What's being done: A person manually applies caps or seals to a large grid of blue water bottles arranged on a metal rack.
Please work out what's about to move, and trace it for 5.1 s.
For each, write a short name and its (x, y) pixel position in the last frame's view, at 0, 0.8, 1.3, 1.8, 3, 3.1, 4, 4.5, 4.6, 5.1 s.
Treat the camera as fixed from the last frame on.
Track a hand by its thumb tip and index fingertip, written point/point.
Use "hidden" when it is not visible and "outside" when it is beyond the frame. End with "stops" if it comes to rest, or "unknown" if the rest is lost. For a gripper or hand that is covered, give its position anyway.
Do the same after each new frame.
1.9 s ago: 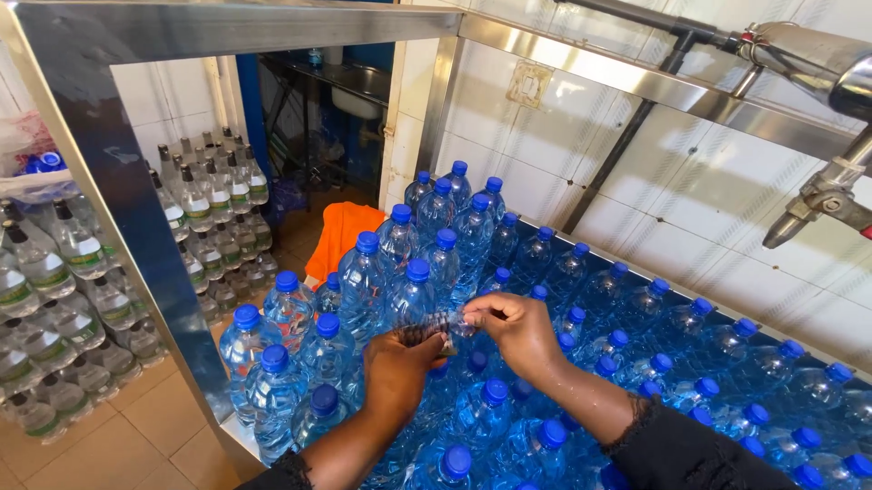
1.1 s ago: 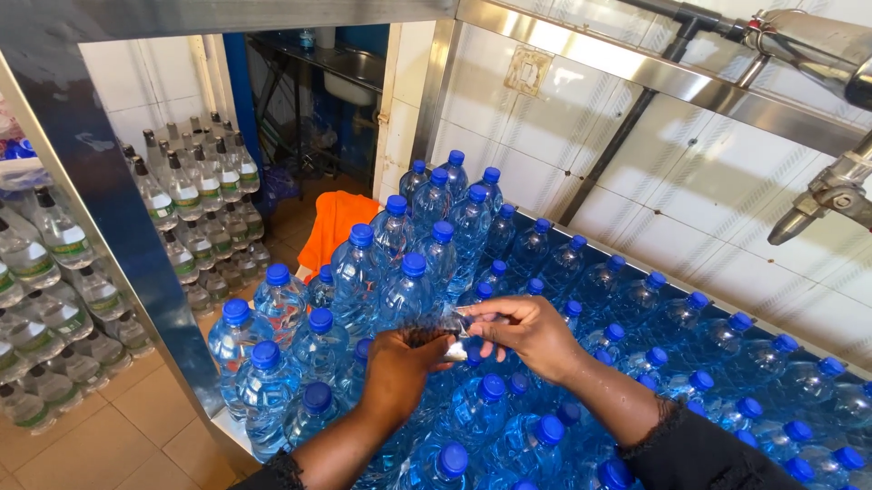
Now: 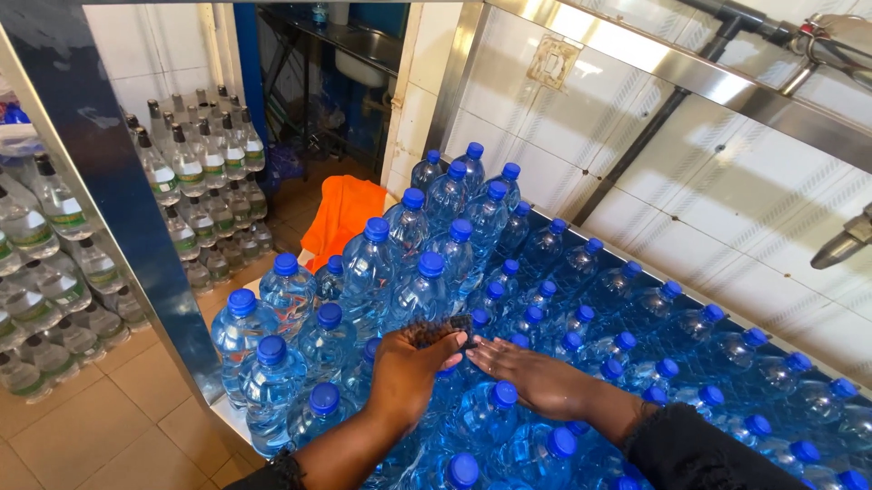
bundle of clear plastic seals: (436, 331) (440, 333) (431, 329) (431, 329) (429, 323) (431, 323) (458, 330) (468, 346) (475, 344) (463, 324)
clear plastic seal: hidden (472, 341) (469, 333) (463, 325) (467, 303) (468, 317) (491, 320) (502, 347) (512, 352) (529, 331)
left hand: (461, 334)/(467, 334) (465, 333)/(467, 335) (459, 328)/(436, 359) (458, 330)/(456, 346) (453, 325)/(454, 324) (463, 326)/(463, 321) (480, 341)/(486, 336) (488, 355)/(505, 345) (491, 354)/(505, 334) (484, 324)/(487, 324)
right hand: (503, 385)/(471, 355) (474, 332)/(464, 337) (479, 339)/(480, 332) (489, 325)/(464, 314) (463, 315)/(473, 293) (458, 325)/(468, 311) (505, 321)/(502, 319) (520, 341)/(511, 350) (533, 355)/(508, 345) (519, 336)/(515, 331)

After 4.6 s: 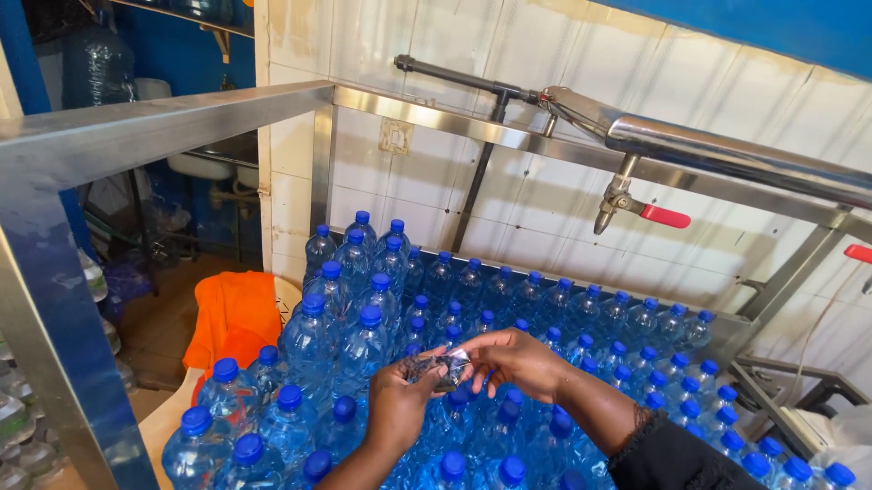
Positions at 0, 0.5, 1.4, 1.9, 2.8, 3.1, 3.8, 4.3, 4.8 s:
bundle of clear plastic seals: (428, 366) (412, 356) (414, 371) (413, 361) (430, 360) (436, 360) (418, 356) (422, 361) (416, 358)
clear plastic seal: hidden hidden hidden hidden hidden (464, 357) (462, 327) (449, 325) hidden
left hand: (443, 367)/(446, 349) (428, 348)/(429, 348) (431, 365)/(427, 366) (429, 357)/(422, 356) (452, 355)/(443, 357) (457, 358)/(455, 353) (441, 353)/(426, 357) (442, 355)/(434, 358) (433, 350)/(428, 352)
right hand: (472, 354)/(451, 356) (449, 356)/(444, 353) (442, 359)/(437, 353) (460, 392)/(443, 355) (459, 356)/(453, 357) (458, 354)/(461, 362) (466, 321)/(458, 321) (447, 327)/(451, 323) (452, 344)/(444, 309)

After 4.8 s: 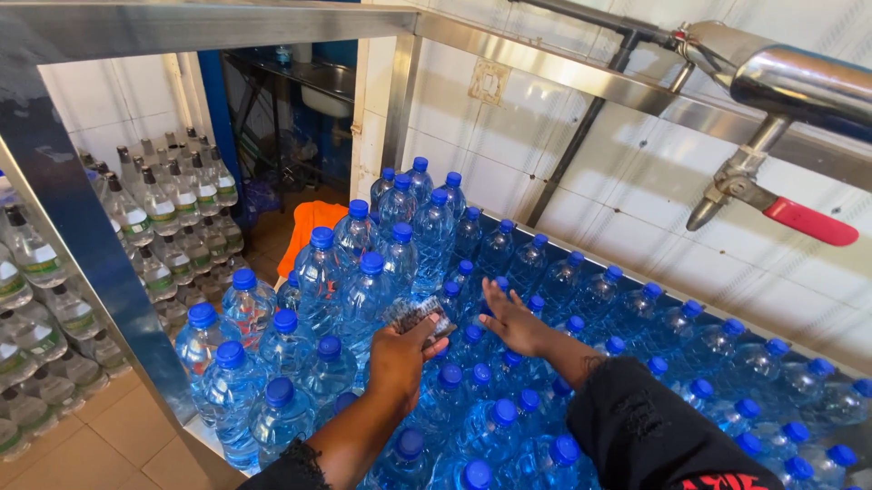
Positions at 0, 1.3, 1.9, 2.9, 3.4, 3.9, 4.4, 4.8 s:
bundle of clear plastic seals: (418, 317) (425, 319) (410, 319) (406, 347) (396, 332) (440, 332) stops
clear plastic seal: hidden (457, 324) (474, 271) (470, 260) hidden hidden hidden hidden
clear plastic seal: hidden hidden hidden hidden hidden (471, 338) (492, 328) (534, 309)
left hand: (436, 314)/(436, 316) (450, 319)/(451, 317) (436, 317)/(432, 318) (425, 341)/(426, 348) (416, 330)/(417, 330) (462, 329)/(464, 327) (461, 329)/(459, 327) (455, 333)/(458, 329)
right hand: (476, 316)/(482, 278) (456, 317)/(455, 327) (489, 265)/(471, 266) (471, 251)/(469, 252) (448, 262)/(447, 257) (461, 340)/(468, 336) (490, 327)/(504, 328) (522, 311)/(529, 314)

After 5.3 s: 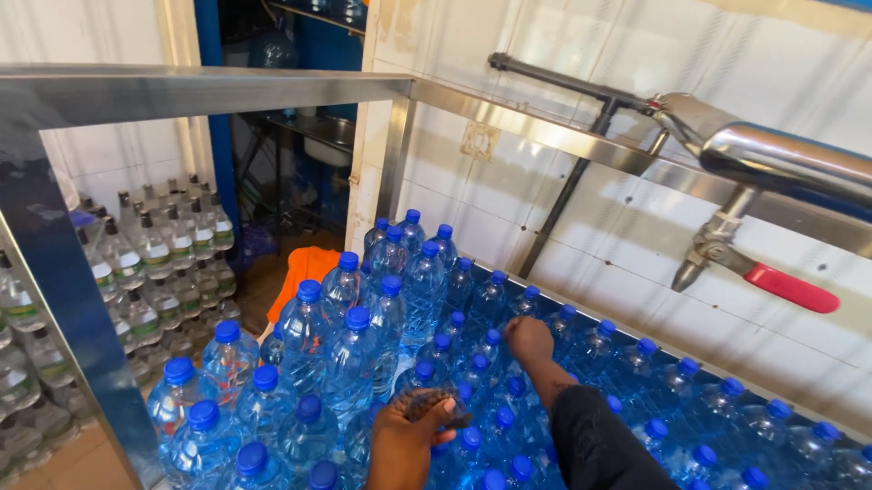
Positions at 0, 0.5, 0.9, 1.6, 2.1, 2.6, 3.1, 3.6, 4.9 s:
clear plastic seal: hidden hidden hidden hidden hidden (467, 419) (499, 399) (473, 429) hidden
left hand: (450, 399)/(447, 394) (449, 401)/(447, 394) (446, 402)/(447, 395) (447, 400)/(452, 396) (446, 396)/(448, 391) (461, 408)/(445, 430) (446, 398)/(415, 404) (445, 402)/(427, 404) (447, 408)/(441, 414)
right hand: (512, 331)/(503, 335) (494, 327)/(495, 337) (491, 337)/(492, 334) (485, 347)/(489, 313) (442, 420)/(453, 392) (466, 405)/(464, 427) (497, 396)/(494, 401) (475, 434)/(475, 426) (468, 473)/(447, 435)

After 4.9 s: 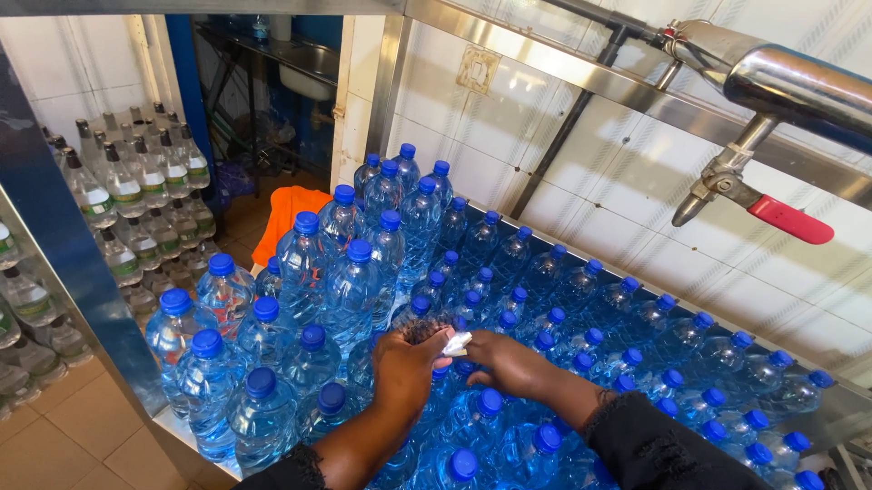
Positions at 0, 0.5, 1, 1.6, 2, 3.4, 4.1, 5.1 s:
clear plastic seal: hidden hidden (465, 334) (467, 329) (497, 340) hidden hidden hidden
clear plastic seal: hidden hidden hidden hidden hidden (466, 339) (523, 316) hidden
left hand: (450, 329)/(443, 336) (453, 330)/(449, 331) (456, 330)/(451, 336) (453, 332)/(445, 340) (456, 332)/(452, 333) (465, 342)/(457, 340) (457, 339)/(454, 336) (453, 338)/(452, 334)
right hand: (465, 387)/(446, 356) (470, 319)/(466, 309) (464, 323)/(454, 332) (494, 326)/(473, 318) (497, 340)/(496, 341) (470, 334)/(470, 333) (524, 311)/(521, 308) (457, 353)/(461, 327)

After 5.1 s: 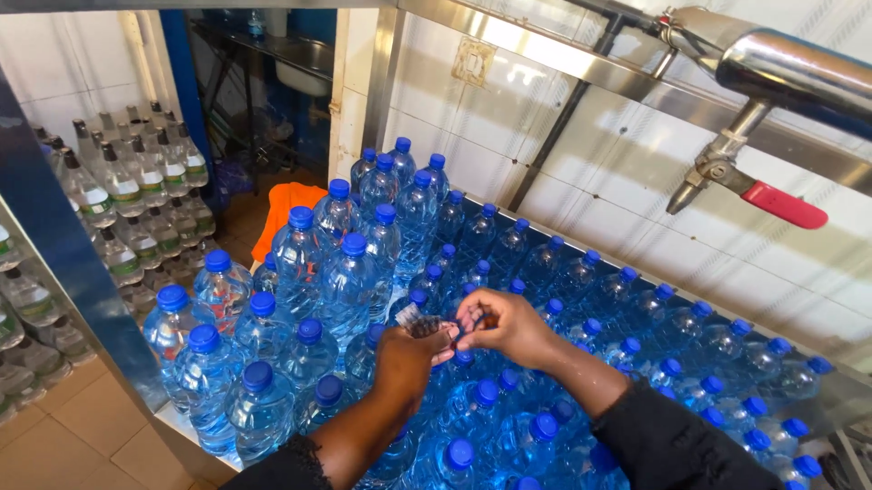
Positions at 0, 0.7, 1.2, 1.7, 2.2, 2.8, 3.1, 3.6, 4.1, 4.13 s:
bundle of clear plastic seals: (422, 324) (421, 326) (414, 318) (414, 323) (424, 329) (436, 326) (491, 374) outside outside outside
clear plastic seal: hidden (462, 334) (525, 286) (522, 281) (514, 283) hidden hidden hidden hidden hidden
left hand: (451, 331)/(450, 327) (454, 330)/(450, 329) (446, 324)/(448, 324) (448, 330)/(446, 327) (460, 344)/(457, 339) (468, 345)/(467, 337) (514, 425)/(520, 416) outside outside outside
right hand: (456, 347)/(460, 321) (476, 330)/(459, 323) (523, 285)/(522, 279) (521, 278)/(519, 275) (512, 281)/(513, 273) (499, 285)/(514, 246) (508, 398)/(492, 366) outside outside outside

